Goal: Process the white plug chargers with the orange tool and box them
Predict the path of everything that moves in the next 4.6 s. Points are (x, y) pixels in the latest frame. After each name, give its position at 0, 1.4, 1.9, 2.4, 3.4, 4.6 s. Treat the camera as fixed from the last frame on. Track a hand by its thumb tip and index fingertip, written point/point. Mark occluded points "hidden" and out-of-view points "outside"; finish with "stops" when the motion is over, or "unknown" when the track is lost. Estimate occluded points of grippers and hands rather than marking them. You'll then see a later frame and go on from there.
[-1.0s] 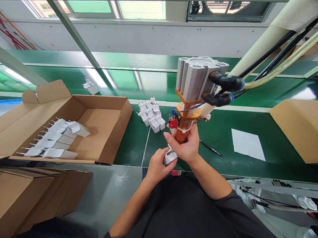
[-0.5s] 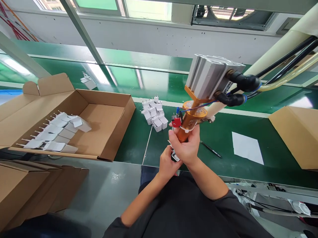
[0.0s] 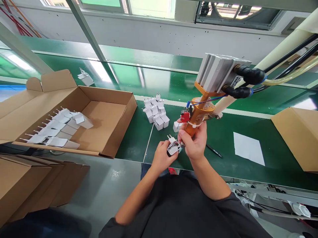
orange pneumatic dispensing tool: (203, 108) (218, 117) (219, 117) (222, 121) (226, 122) (207, 114)
white plug charger: (173, 147) (179, 146) (191, 131) (198, 97) (139, 83) (139, 83)
white plug charger: (177, 126) (177, 126) (181, 123) (193, 95) (141, 80) (141, 80)
white plug charger: hidden hidden hidden hidden (159, 121) (171, 151)
left hand: (176, 153)/(173, 147) (173, 148)/(168, 140) (180, 134)/(180, 126) (190, 103)/(190, 93) (159, 126)/(153, 114) (172, 156)/(170, 148)
right hand: (180, 130)/(189, 124) (200, 134)/(205, 131) (204, 136)/(208, 129) (209, 136)/(213, 134) (212, 138)/(215, 134) (185, 136)/(193, 131)

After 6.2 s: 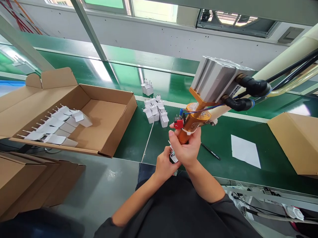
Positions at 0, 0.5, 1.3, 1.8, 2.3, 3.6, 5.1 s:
orange pneumatic dispensing tool: (199, 111) (202, 110) (214, 114) (218, 120) (217, 122) (193, 108) (198, 108)
white plug charger: (174, 156) (175, 154) (175, 151) (179, 135) (186, 122) stops
white plug charger: hidden hidden hidden (163, 120) (161, 115) (166, 155) (173, 155)
left hand: (180, 158)/(175, 154) (177, 158)/(175, 152) (175, 153)/(177, 143) (180, 138)/(178, 130) (172, 121)/(168, 109) (169, 157)/(167, 151) (178, 158)/(175, 151)
right hand: (169, 133)/(180, 129) (174, 136)/(184, 128) (194, 134)/(199, 131) (200, 137)/(205, 133) (199, 137)/(206, 133) (164, 132)/(180, 124) (166, 133)/(179, 129)

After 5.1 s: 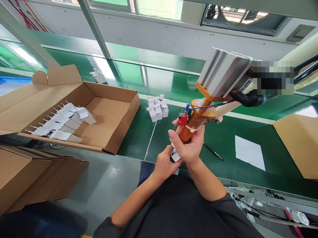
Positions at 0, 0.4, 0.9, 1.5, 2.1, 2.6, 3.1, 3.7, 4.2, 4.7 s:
orange pneumatic dispensing tool: (204, 107) (210, 108) (218, 112) (221, 117) (228, 122) (227, 126) (230, 128) (227, 123) (227, 122) (223, 116)
white plug charger: (190, 121) (190, 121) (190, 121) (190, 121) (193, 119) (187, 92) (173, 89) (132, 81) stops
white plug charger: (175, 154) (171, 147) (175, 147) (175, 149) (201, 129) (191, 94) (174, 91) (131, 83) stops
white plug charger: hidden hidden hidden hidden hidden (153, 114) (153, 114) (149, 114) (170, 148) (173, 152)
left hand: (180, 157)/(178, 150) (175, 150)/(173, 144) (172, 150)/(175, 137) (174, 147)/(171, 144) (192, 133)/(191, 128) (186, 101)/(185, 93) (186, 98)/(186, 80) (153, 118)/(137, 99) (169, 153)/(163, 132) (167, 149)/(170, 143)
right hand: (171, 132)/(183, 128) (187, 132)/(194, 125) (196, 132)/(203, 126) (202, 136)/(208, 131) (211, 140)/(216, 135) (212, 141)/(215, 138) (214, 141)/(217, 135) (211, 138)/(215, 134) (207, 140)/(213, 135) (201, 137)/(207, 132)

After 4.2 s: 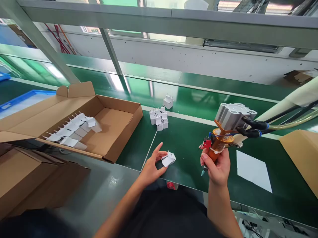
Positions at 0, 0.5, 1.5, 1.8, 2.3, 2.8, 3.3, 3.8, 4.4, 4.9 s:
orange pneumatic dispensing tool: (222, 137) (216, 131) (200, 128) (203, 129) (201, 127) (202, 126) (207, 124) (212, 127) (217, 128) (221, 134)
white plug charger: (168, 159) (171, 164) (169, 169) (170, 169) (173, 169) (175, 170) (168, 161) (170, 160) (172, 153) (186, 131)
left hand: (167, 165)/(162, 143) (165, 161)/(169, 155) (174, 174)/(172, 165) (175, 175)/(173, 166) (178, 174)/(174, 167) (184, 173)/(179, 164) (175, 165)/(172, 158) (171, 164)/(174, 152) (175, 156)/(173, 146) (182, 130)/(179, 116)
right hand: (203, 154)/(209, 149) (195, 151)/(202, 145) (169, 147)/(183, 141) (173, 148)/(183, 143) (167, 148)/(183, 143) (170, 147)/(180, 141) (179, 145)/(191, 141) (186, 145)/(197, 142) (194, 146)/(202, 144) (201, 150)/(207, 146)

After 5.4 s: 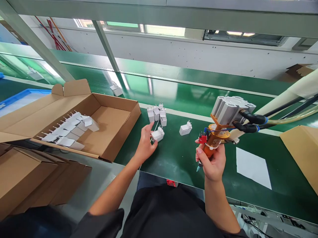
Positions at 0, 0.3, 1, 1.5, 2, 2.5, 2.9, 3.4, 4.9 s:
orange pneumatic dispensing tool: (219, 131) (217, 130) (204, 123) (195, 124) (196, 125) (192, 122) (193, 120) (205, 124) (221, 141)
white plug charger: (185, 129) (185, 129) (185, 129) (185, 129) (185, 129) (185, 129) (185, 129) (185, 129) (186, 106)
white plug charger: (158, 135) (163, 155) (167, 159) (166, 166) (167, 166) (170, 168) (169, 162) (164, 158) (188, 109)
left hand: (155, 137)/(154, 120) (159, 161)/(162, 153) (170, 163)/(167, 154) (169, 170)/(170, 161) (170, 172)/(171, 164) (177, 170)/(174, 164) (171, 167)/(171, 160) (166, 159)/(171, 148) (185, 113)/(185, 105)
right hand: (197, 150)/(205, 148) (195, 149)/(203, 144) (179, 146)/(189, 139) (167, 142)/(179, 138) (167, 144)/(179, 140) (163, 143)/(174, 140) (165, 148)/(176, 139) (182, 148)/(190, 141) (205, 155)/(209, 154)

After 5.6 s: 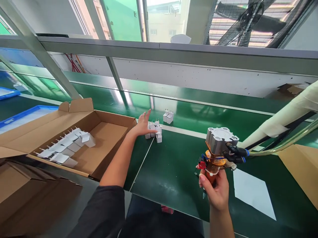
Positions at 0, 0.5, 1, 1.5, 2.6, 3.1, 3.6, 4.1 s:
orange pneumatic dispensing tool: (216, 157) (212, 154) (201, 147) (188, 141) (188, 146) (184, 142) (185, 141) (194, 142)
white plug charger: (148, 133) (152, 166) (160, 178) (165, 180) (161, 189) (164, 189) (166, 189) (158, 183)
left hand: (159, 130)/(153, 110) (154, 173)/(158, 146) (155, 177)/(159, 167) (167, 186)/(166, 171) (166, 194)/(167, 183) (169, 192)/(169, 184) (176, 193)/(170, 182) (164, 187)/(162, 180)
right hand: (200, 174)/(203, 172) (194, 173)/(200, 168) (182, 169)/(188, 163) (167, 164)/(176, 157) (163, 164)/(173, 160) (151, 164)/(169, 160) (156, 162)/(168, 161) (171, 164)/(180, 160)

